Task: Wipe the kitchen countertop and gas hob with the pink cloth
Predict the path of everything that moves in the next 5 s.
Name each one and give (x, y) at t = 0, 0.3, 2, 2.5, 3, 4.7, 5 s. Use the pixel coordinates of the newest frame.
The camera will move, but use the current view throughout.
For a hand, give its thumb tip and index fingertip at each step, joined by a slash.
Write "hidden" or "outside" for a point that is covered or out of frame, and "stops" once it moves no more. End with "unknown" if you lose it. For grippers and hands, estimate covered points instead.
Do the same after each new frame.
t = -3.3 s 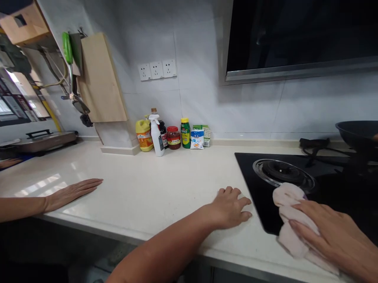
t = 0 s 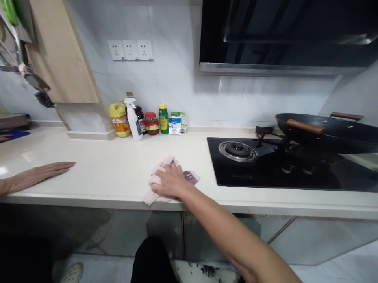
pink cloth with purple print: (169, 181) (183, 193) hidden hidden (211, 148) (261, 163) (257, 152)
right hand: (152, 187)/(155, 177) (170, 200)/(171, 188) unknown

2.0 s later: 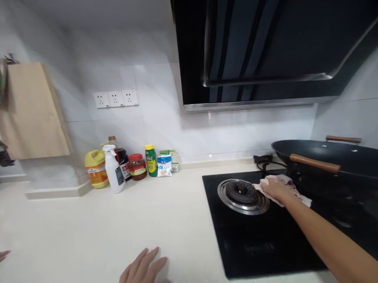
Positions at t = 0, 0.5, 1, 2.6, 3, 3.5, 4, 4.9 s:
pink cloth with purple print: hidden hidden (212, 193) (280, 212) (269, 192) (242, 179) (218, 185) (308, 234)

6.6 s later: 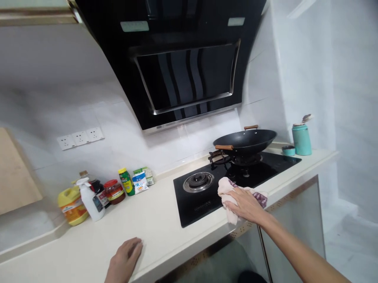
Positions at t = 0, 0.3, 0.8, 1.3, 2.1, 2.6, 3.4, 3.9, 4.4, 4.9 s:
pink cloth with purple print: (238, 200) (254, 193) (242, 197) (210, 214) (215, 211) (187, 232) (218, 218) (131, 256) (167, 251) (193, 247)
right hand: (228, 203)/(223, 194) (242, 190)/(242, 186) (224, 197)/(225, 190) (196, 223)/(190, 213) (197, 218)/(195, 206) (189, 202)/(186, 203) (225, 188)/(221, 195) (223, 195)/(222, 198) (223, 197)/(222, 196) (225, 199)/(223, 197)

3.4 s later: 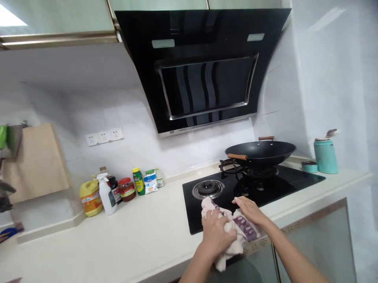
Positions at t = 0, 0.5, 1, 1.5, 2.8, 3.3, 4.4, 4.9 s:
pink cloth with purple print: (227, 229) (140, 253) (174, 254) (200, 255) (197, 248) (141, 258) (173, 253) (152, 227)
left hand: (233, 230)/(230, 222) (137, 255)/(140, 248) (178, 257)/(176, 250) (198, 277)/(197, 248) (191, 234)/(192, 232) (135, 249)/(134, 248) (169, 246)/(167, 244) (155, 217)/(149, 219)
right hand: (236, 199)/(232, 205) (234, 205)/(232, 208) (234, 207)/(233, 207) (235, 210)/(234, 208) stops

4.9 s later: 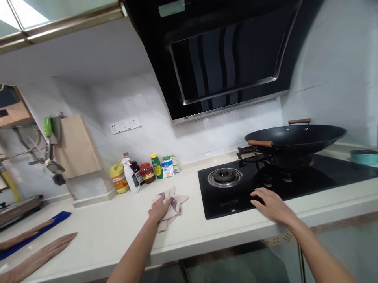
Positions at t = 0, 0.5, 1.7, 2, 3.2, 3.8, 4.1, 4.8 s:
pink cloth with purple print: (169, 207) hidden (229, 196) (219, 209) (208, 183) (222, 211) (212, 194) (182, 183)
right hand: (253, 200)/(251, 197) (249, 199)/(248, 198) (220, 167)/(221, 173) (219, 169)/(221, 175) (216, 173)/(218, 178) (216, 176)/(218, 182) (216, 176)/(219, 182) (217, 174)/(219, 179)

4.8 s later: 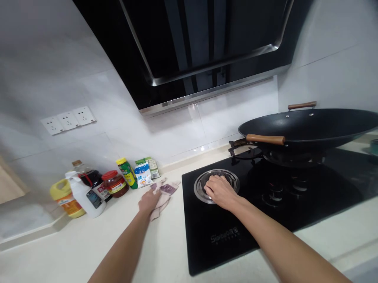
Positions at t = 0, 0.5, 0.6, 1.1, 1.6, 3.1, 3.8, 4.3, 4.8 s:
pink cloth with purple print: (162, 196) (138, 211) (149, 209) (175, 233) (177, 225) (171, 229) (166, 196) (161, 207) (150, 250)
left hand: (161, 190)/(154, 189) (140, 204)/(132, 204) (150, 203)/(144, 203) (179, 226)/(179, 223) (182, 218)/(183, 207) (172, 223)/(173, 219) (165, 191)/(162, 189) (160, 201)/(159, 198) (145, 246)/(148, 240)
right hand: (206, 186)/(209, 192) (203, 189)/(206, 194) (203, 189)/(206, 194) (207, 187)/(211, 193) (203, 193)/(207, 199) (206, 193)/(209, 198) stops

